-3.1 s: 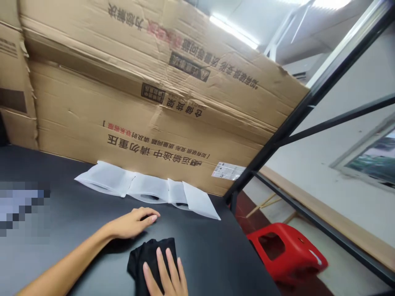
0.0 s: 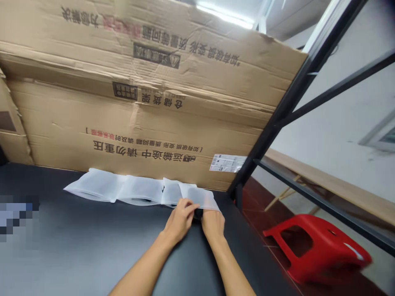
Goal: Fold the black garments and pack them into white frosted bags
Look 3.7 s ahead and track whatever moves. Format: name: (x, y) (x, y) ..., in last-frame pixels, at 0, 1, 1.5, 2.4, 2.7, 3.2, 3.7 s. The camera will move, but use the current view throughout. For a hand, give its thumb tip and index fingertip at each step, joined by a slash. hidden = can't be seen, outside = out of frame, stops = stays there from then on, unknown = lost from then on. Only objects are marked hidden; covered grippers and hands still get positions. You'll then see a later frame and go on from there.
folded black garment: (198, 214) (202, 205) (206, 202) stops
white frosted bag: (96, 186) (96, 186) (96, 186) (96, 189) (98, 187) (83, 196) (87, 198)
loose black garment: hidden hidden hidden (89, 202) (76, 213) (112, 233) hidden
left hand: (193, 210)/(203, 205) (181, 209)/(190, 199) (94, 210)/(105, 198) (88, 190)/(96, 185) (80, 189)/(90, 185) (90, 210)/(97, 191) (75, 215)/(88, 212)
right hand: (204, 209)/(201, 197) (202, 202)/(202, 195) (176, 213)/(178, 206) (95, 204)/(90, 190) (97, 204)/(86, 197) (134, 214)/(134, 224) unknown

